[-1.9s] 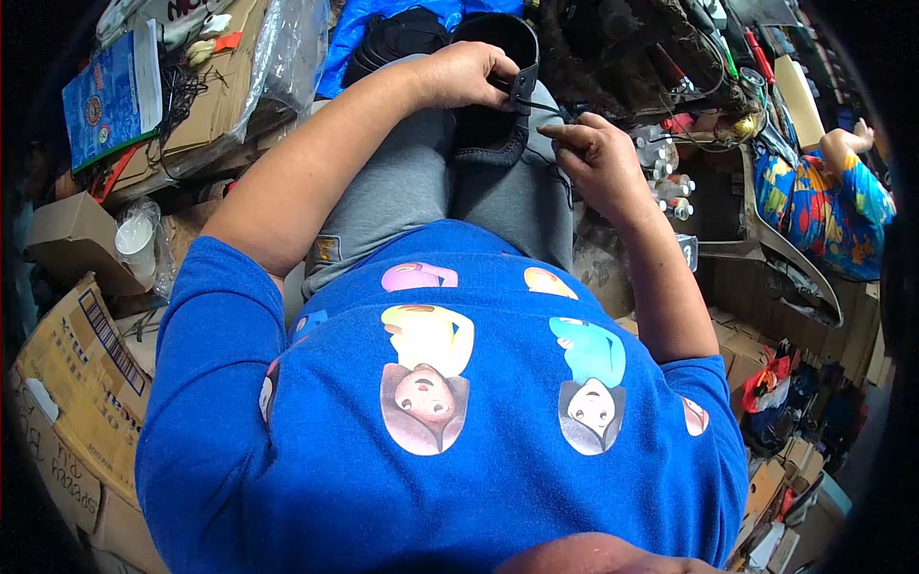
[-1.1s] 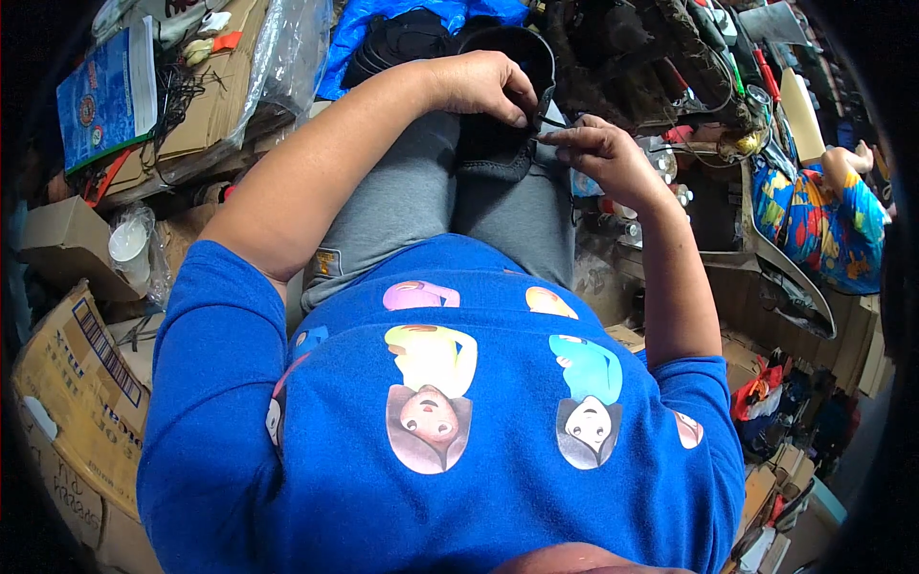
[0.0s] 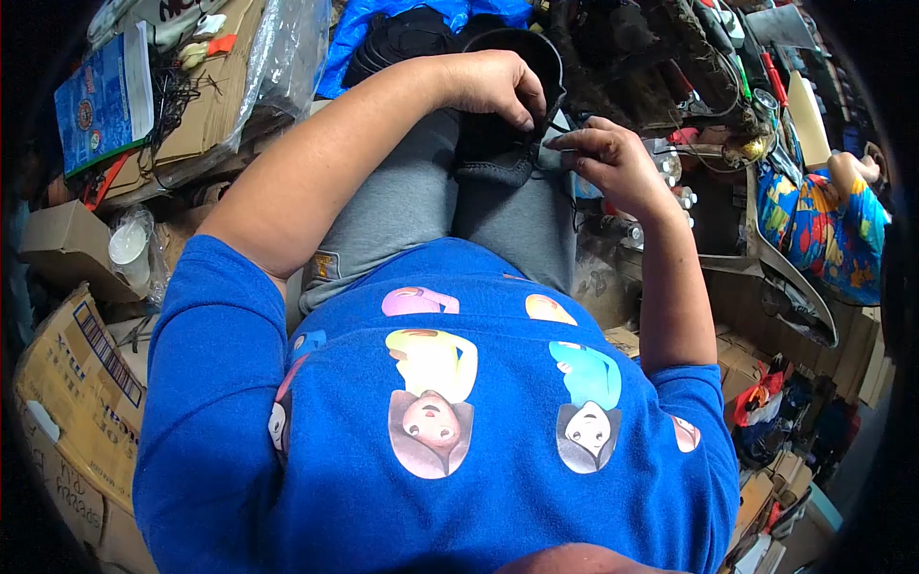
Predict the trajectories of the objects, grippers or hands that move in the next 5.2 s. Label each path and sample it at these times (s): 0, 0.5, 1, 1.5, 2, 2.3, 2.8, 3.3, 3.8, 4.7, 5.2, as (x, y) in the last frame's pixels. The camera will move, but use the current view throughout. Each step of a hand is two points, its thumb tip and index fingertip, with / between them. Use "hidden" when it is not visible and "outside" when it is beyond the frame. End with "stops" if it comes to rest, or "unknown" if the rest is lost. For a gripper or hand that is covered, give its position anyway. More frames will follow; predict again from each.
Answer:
black leather shoe: (507, 116) (508, 116) (505, 117) (504, 117) (504, 107) (503, 107) (501, 106) (500, 106) (499, 105) (501, 97) (498, 106)
black stitching thread: (564, 189) (565, 187) (563, 185) (561, 180) (475, 136) (416, 113) (501, 115) (499, 114) hidden hidden (532, 161)
metal sewing needle: (537, 143) (541, 142) (531, 140) (519, 142) (516, 139) (515, 138) (511, 136) (504, 134) (512, 132) (536, 142) (550, 148)
left hand: (527, 129)/(538, 116) (527, 128)/(536, 116) (526, 130)/(536, 119) (521, 134)/(536, 114) (468, 124)/(491, 88) (337, 58)/(381, 38) (474, 131)/(497, 123) (470, 125)/(489, 121) (477, 120)/(495, 116) (506, 141)/(504, 123) (485, 138)/(490, 130)
right hand: (576, 165)/(557, 144) (570, 164)/(559, 143) (568, 161)/(549, 140) (560, 155)/(547, 142) (546, 156)/(542, 140) (548, 176)/(537, 149) (569, 166)/(539, 140) (564, 153)/(538, 137) (549, 153)/(531, 136) (525, 151)/(529, 145) (544, 160)/(550, 156)

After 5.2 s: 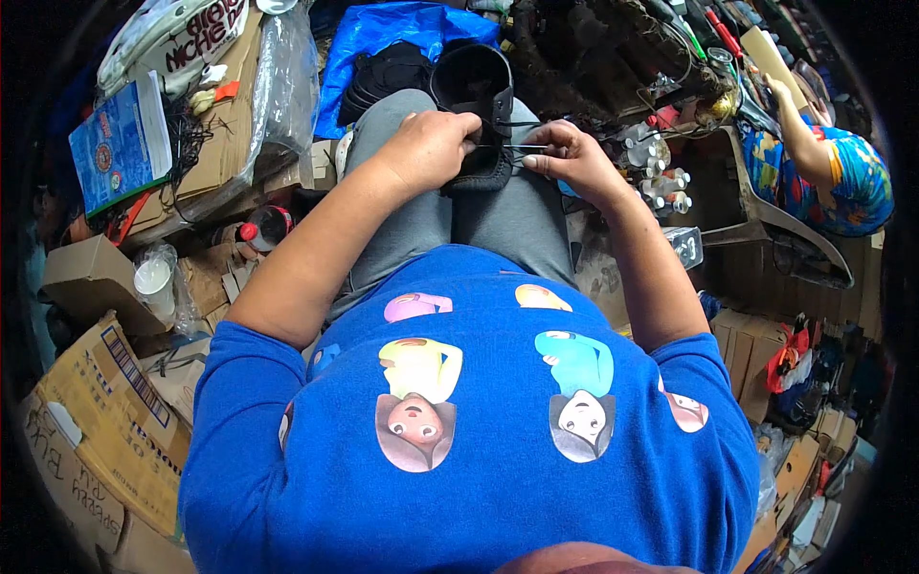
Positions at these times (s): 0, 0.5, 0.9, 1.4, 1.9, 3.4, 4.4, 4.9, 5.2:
black stitching thread: (514, 161) (528, 150) (390, 135) (520, 166) (526, 135) (455, 134) (391, 136) (522, 139) (512, 149)
left hand: (468, 147)/(472, 140) (482, 151)/(480, 143) (474, 151)/(474, 149) (474, 152)/(472, 147) (471, 151)/(473, 147) (419, 130)/(426, 118) (256, 105)/(246, 110) (472, 142)/(477, 94) (489, 142)/(494, 121)
right hand: (525, 158)/(531, 154) (549, 134)/(554, 126) (525, 153)/(522, 148) (530, 193)/(540, 176) (576, 116)/(571, 124) (548, 83)/(525, 92) (626, 135)/(607, 126) (549, 152)/(538, 128) (530, 149)/(527, 138)

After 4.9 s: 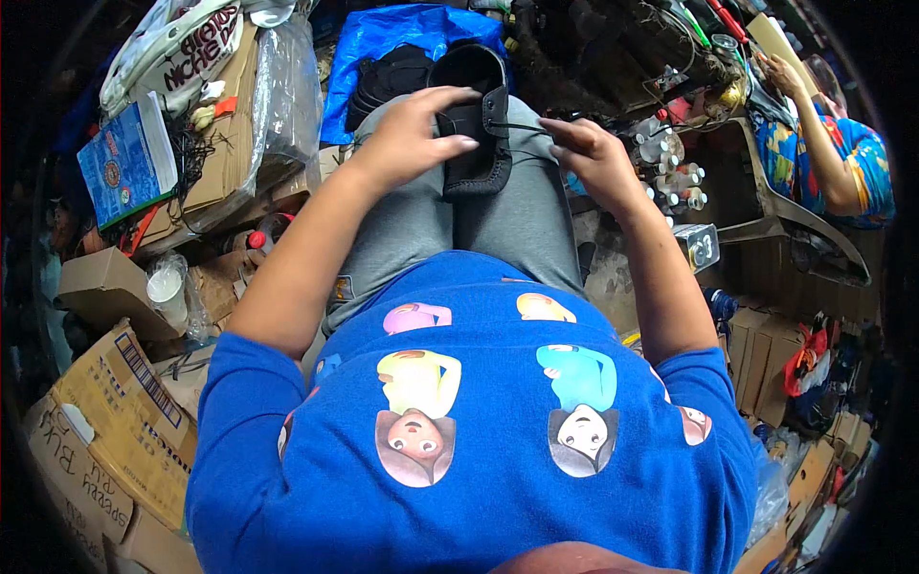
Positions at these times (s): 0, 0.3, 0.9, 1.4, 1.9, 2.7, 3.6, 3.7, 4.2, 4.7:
black stitching thread: (526, 139) (515, 150) (433, 187) hidden hidden (526, 149) (397, 109) (418, 116) (528, 160) (534, 159)
left hand: (471, 145)/(474, 95) (490, 144)/(495, 121) (496, 150)/(504, 133) (475, 156)/(489, 152) (481, 141)/(490, 130) (404, 71)/(435, 77) (506, 129)/(504, 83) (501, 136)/(497, 101) (495, 134)/(498, 121) (480, 138)/(495, 117)
right hand: (554, 152)/(542, 127) (533, 149)/(530, 138) (531, 159)/(523, 146) (535, 160)/(528, 162) (510, 155)/(506, 155) (561, 160)/(565, 155) (509, 157)/(520, 143) (518, 162)/(522, 154) (550, 163)/(536, 148) (537, 152)/(517, 140)

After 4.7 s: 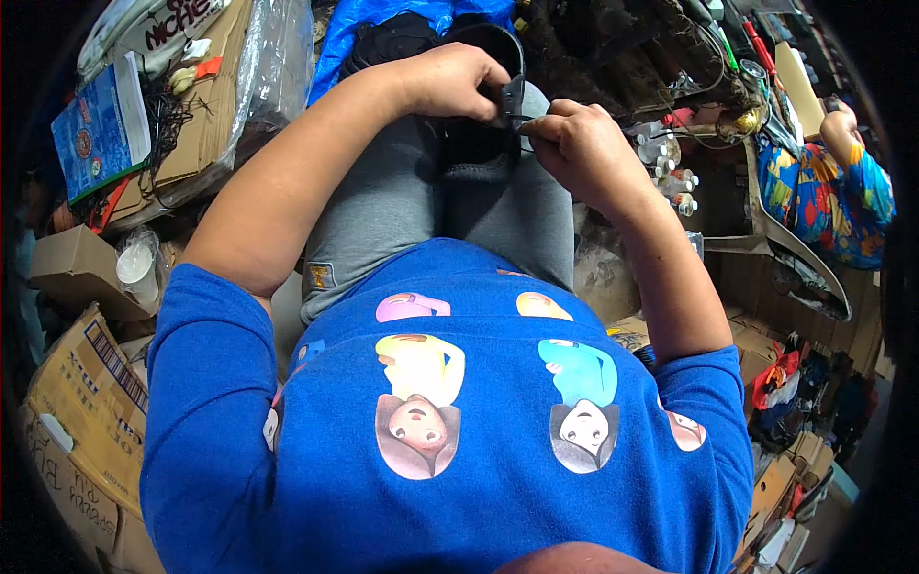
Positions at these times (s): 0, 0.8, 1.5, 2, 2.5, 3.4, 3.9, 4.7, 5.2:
black leather shoe: (480, 103) (500, 107) (475, 104) (476, 105) (484, 110) (480, 108) (480, 105) (480, 106) (492, 105)
black stitching thread: (540, 153) (547, 150) (444, 113) (380, 99) (345, 132) (530, 150) (370, 89) (523, 149) (541, 141)
metal sewing needle: (531, 133) (541, 131) hidden hidden (478, 131) (495, 130) hidden hidden hidden
left hand: (485, 123)/(502, 102) (517, 116)/(533, 112) (486, 87)/(502, 84) (183, 67)/(202, 38) (435, 136)/(460, 127) (461, 128)/(474, 119) (457, 137)/(471, 125) (456, 140)/(459, 128) (486, 136)/(484, 132)
right hand: (545, 147)/(525, 131) (553, 144)/(546, 132) (536, 146)/(523, 130) (536, 148)/(516, 131) (549, 157)/(528, 137) (546, 142)/(524, 130) (533, 147)/(526, 120) (539, 139)/(543, 137) (572, 114)/(577, 111)

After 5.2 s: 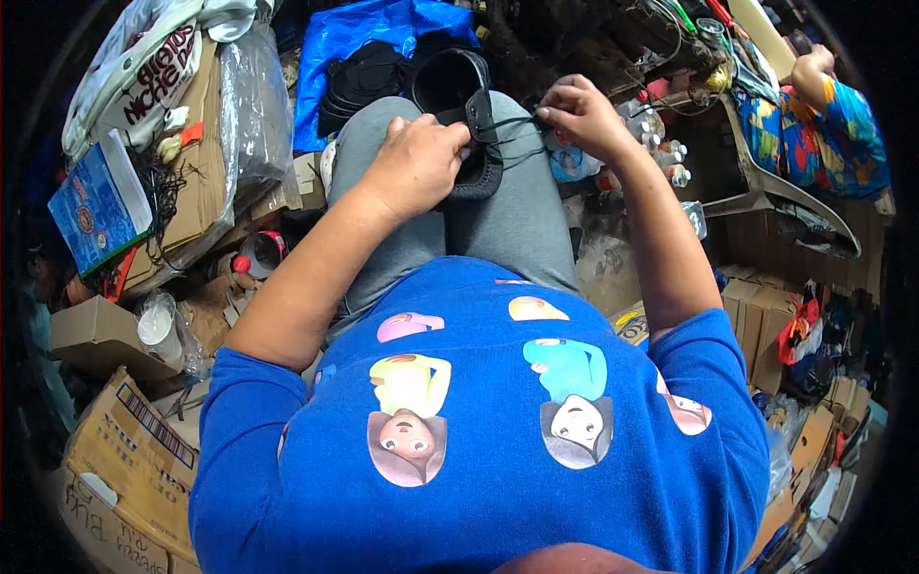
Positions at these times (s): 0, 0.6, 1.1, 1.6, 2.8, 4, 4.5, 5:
black stitching thread: (517, 146) (383, 159) (388, 150) (393, 172) hidden (395, 136) (396, 118) (355, 121)
left hand: (463, 153)/(461, 150) (321, 181)/(335, 166) (254, 110)/(281, 126) (406, 135)/(407, 103) (456, 138)/(467, 122) (357, 116)/(355, 128) (329, 68)/(350, 94) (279, 107)/(298, 122)
right hand: (542, 114)/(546, 110) (573, 142)/(571, 134) (638, 76)/(612, 72) (534, 135)/(526, 124) (493, 150)/(491, 148) (540, 164)/(536, 118) (621, 129)/(595, 119) (565, 155)/(559, 158)

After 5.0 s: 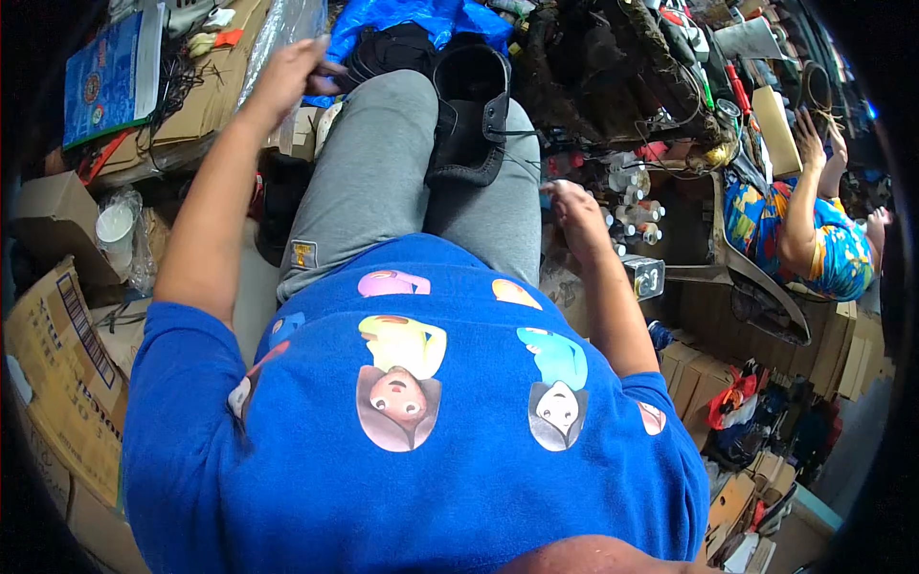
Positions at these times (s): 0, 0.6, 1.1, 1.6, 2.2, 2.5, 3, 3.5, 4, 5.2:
black leather shoe: (470, 116) (470, 114) (477, 117) (473, 119) (475, 117) (480, 111) (510, 127) (517, 127) (489, 112) (482, 119)
black stitching thread: (388, 83) (532, 160) (527, 170) (512, 158) (514, 156) (518, 159) (545, 166) (547, 168) (473, 130) (544, 181)
metal sewing needle: hidden hidden (554, 162) (509, 137) (517, 143) (522, 146) (528, 150) (534, 152) hidden (495, 132)
left hand: (325, 43)/(334, 65) (459, 108)/(449, 71) (499, 138)/(491, 117) (494, 134)/(478, 128) (487, 136)/(484, 130) (492, 141)/(502, 125) (529, 138)/(539, 135) (536, 140)/(546, 138) (494, 106)/(512, 91) (460, 127)/(479, 121)
right hand: (562, 181)/(555, 183) (557, 134)/(546, 134) (563, 180)/(576, 195) (533, 163)/(522, 143) (529, 154)/(518, 145) (531, 154)/(523, 145) (555, 161)/(552, 152) (560, 166)/(558, 159) (534, 152)/(525, 132) (539, 140)/(537, 116)

